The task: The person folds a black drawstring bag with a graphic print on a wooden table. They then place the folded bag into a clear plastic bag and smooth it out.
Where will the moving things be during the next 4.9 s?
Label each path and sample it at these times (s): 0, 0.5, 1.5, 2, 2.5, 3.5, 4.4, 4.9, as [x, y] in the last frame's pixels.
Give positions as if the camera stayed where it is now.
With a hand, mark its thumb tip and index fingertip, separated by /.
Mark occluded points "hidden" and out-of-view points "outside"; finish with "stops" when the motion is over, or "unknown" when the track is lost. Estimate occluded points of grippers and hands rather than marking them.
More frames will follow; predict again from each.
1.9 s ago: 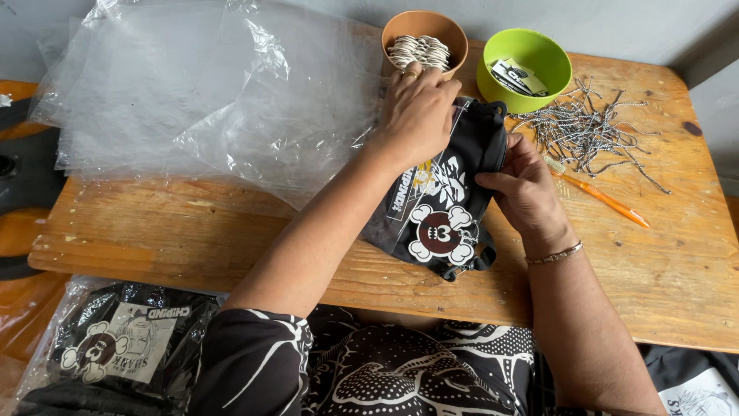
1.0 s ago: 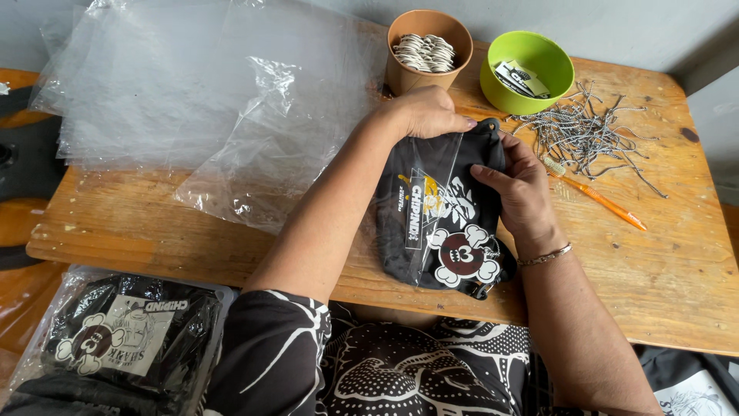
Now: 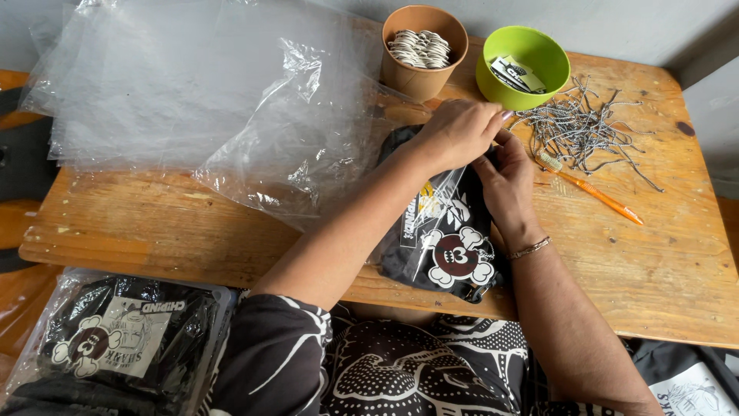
black printed fabric bag: [441, 210] [448, 192] [450, 174] [455, 166] [425, 176] [408, 175] [392, 164] [401, 169]
clear plastic bag: [333, 159] [352, 127] [357, 125] [361, 123] [340, 132] [328, 136] [328, 131] [339, 133]
left hand: [507, 114]/[498, 122] [459, 158]/[442, 122] [456, 163]/[433, 127] [464, 162]/[435, 115] [471, 182]/[438, 128] [457, 212]/[462, 114] [431, 214]/[456, 146] [445, 219]/[459, 144]
right hand: [467, 150]/[479, 130] [496, 135]/[506, 130] [482, 164]/[491, 135] [494, 162]/[499, 143] [464, 183]/[459, 159] [442, 170]/[451, 153] [452, 184]/[454, 175] [464, 184]/[462, 159]

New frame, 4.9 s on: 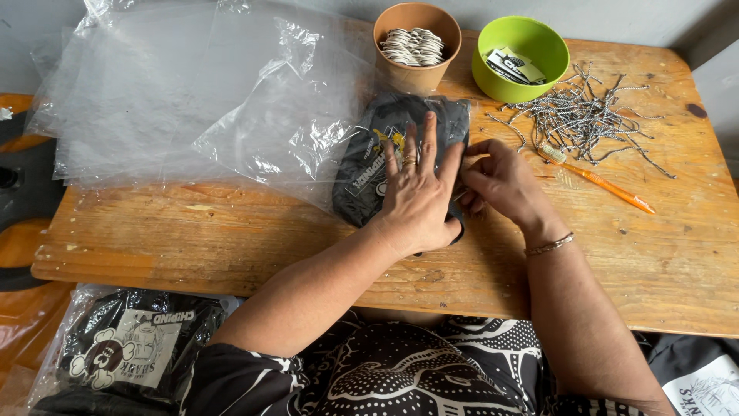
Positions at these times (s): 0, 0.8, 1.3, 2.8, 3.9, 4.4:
black printed fabric bag: [400, 169] [389, 166] [381, 160] [386, 163] [408, 174] [411, 176]
clear plastic bag: [335, 136] [333, 140] [330, 132] [356, 158] [380, 164] [384, 162]
left hand: [447, 217]/[457, 140] [441, 208]/[443, 177] [428, 197]/[435, 147] [457, 143]/[457, 154] [471, 183]/[447, 133] [471, 187]/[449, 136]
right hand: [465, 181]/[462, 155] [468, 166]/[468, 163] [458, 170]/[457, 182] [470, 165]/[447, 176] [529, 132]/[511, 158] [544, 121]/[518, 147]

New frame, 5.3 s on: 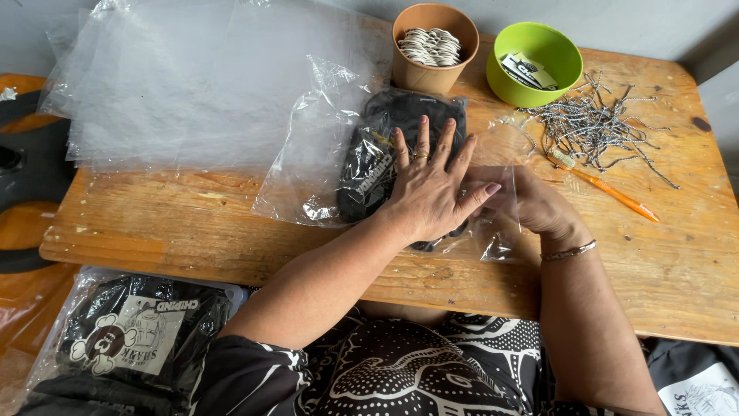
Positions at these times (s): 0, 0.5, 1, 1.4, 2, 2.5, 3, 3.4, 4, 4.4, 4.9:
black printed fabric bag: [403, 169] [401, 167] [439, 177] [388, 171] [369, 164] [362, 164] [365, 162] stops
clear plastic bag: [393, 162] [396, 162] [434, 172] [421, 176] [415, 175] [416, 179] [408, 177] [413, 179] [415, 180] [416, 180] [422, 179]
left hand: [495, 188]/[471, 137] [507, 191]/[482, 140] [498, 156]/[472, 110] [498, 166]/[466, 125] [497, 167]/[465, 128] [496, 170]/[472, 137] [478, 182]/[467, 150] [459, 185]/[462, 153] [462, 191]/[467, 149] [468, 189]/[459, 148] [469, 188]/[460, 147]
right hand: [470, 200]/[453, 183] [465, 200]/[466, 184] [499, 179]/[488, 170] [479, 181]/[472, 171] [463, 187]/[459, 172] [493, 176]/[489, 143] [488, 148]/[478, 128] [454, 180]/[468, 157] [424, 138]/[439, 126] [447, 145]/[463, 130] [438, 187]/[479, 145]

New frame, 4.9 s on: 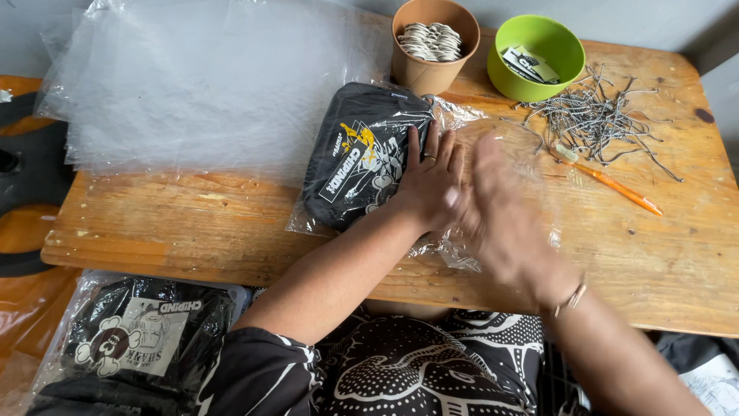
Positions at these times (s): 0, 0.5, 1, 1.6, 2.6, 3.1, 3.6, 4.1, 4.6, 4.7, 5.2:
black printed fabric bag: [368, 158] [367, 162] [366, 161] [368, 163] [366, 162] [370, 164] [375, 166] stops
clear plastic bag: [423, 177] [424, 176] [424, 176] [422, 182] [426, 182] [426, 184] [429, 185] [427, 184] [428, 183] [429, 184] [435, 186]
left hand: [470, 185]/[461, 144] [472, 177]/[454, 145] [476, 174]/[460, 147] [449, 169]/[445, 144] [468, 172]/[453, 161] [461, 219]/[460, 185] [475, 251]/[464, 169] [476, 252]/[468, 172] [483, 254]/[465, 178] [487, 258]/[469, 178] [470, 139]/[469, 119]
right hand: [440, 185]/[481, 142] [475, 216]/[514, 176] [449, 242]/[476, 190] [450, 147]/[443, 156] [461, 260]/[466, 195] [474, 290]/[469, 199] [474, 176]/[478, 133] [462, 129]/[492, 107] [458, 172]/[477, 135] [451, 194]/[458, 163] [469, 226]/[471, 195]

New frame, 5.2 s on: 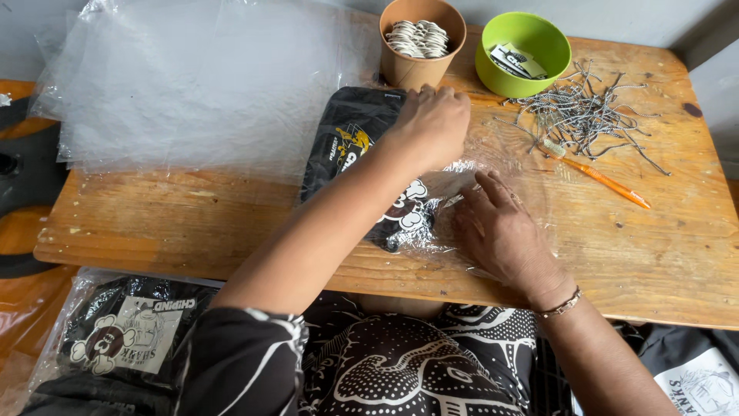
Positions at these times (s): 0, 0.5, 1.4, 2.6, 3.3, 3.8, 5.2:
black printed fabric bag: [369, 165] [366, 173] [412, 190] [458, 122] [459, 147] [465, 169] [461, 185]
clear plastic bag: [425, 180] [425, 181] [412, 145] [462, 95] [467, 120] [474, 140] [466, 171]
left hand: [459, 134]/[458, 113] [444, 120]/[441, 100] [372, 75]/[368, 87] [378, 14]/[380, 17] [380, 137]/[374, 142] [378, 156]/[379, 163] [373, 154]/[369, 174]
right hand: [458, 220]/[459, 189] [469, 223]/[470, 195] [511, 144]/[506, 137] [599, 9]/[590, 29] [574, 156]/[568, 158] [585, 177]/[574, 201] [558, 184]/[550, 196]

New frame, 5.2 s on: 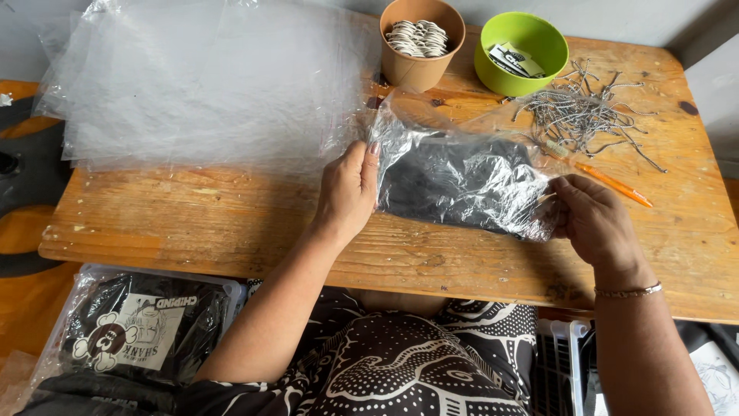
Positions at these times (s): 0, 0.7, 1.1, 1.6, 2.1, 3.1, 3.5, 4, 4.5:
black printed fabric bag: [462, 181] [454, 168] [452, 165] [446, 161] [438, 160] [447, 173] stops
clear plastic bag: [466, 168] [457, 152] [454, 150] [446, 150] [438, 152] [446, 170] [450, 165] [449, 172] [448, 171]
left hand: [375, 151]/[371, 170] [373, 146]/[373, 167] [367, 145]/[370, 165] [362, 142]/[368, 165] [355, 145]/[358, 160] [365, 147]/[354, 150] [391, 110]/[370, 89] [440, 140]/[428, 120] [447, 155]/[434, 121]
right hand: [558, 181]/[549, 193] [551, 134]/[551, 147] [551, 114]/[553, 129] [512, 110]/[513, 120] [487, 112]/[490, 105] [515, 128]/[525, 132] [514, 129]/[525, 134] [515, 133]/[531, 121] [473, 130]/[502, 89]

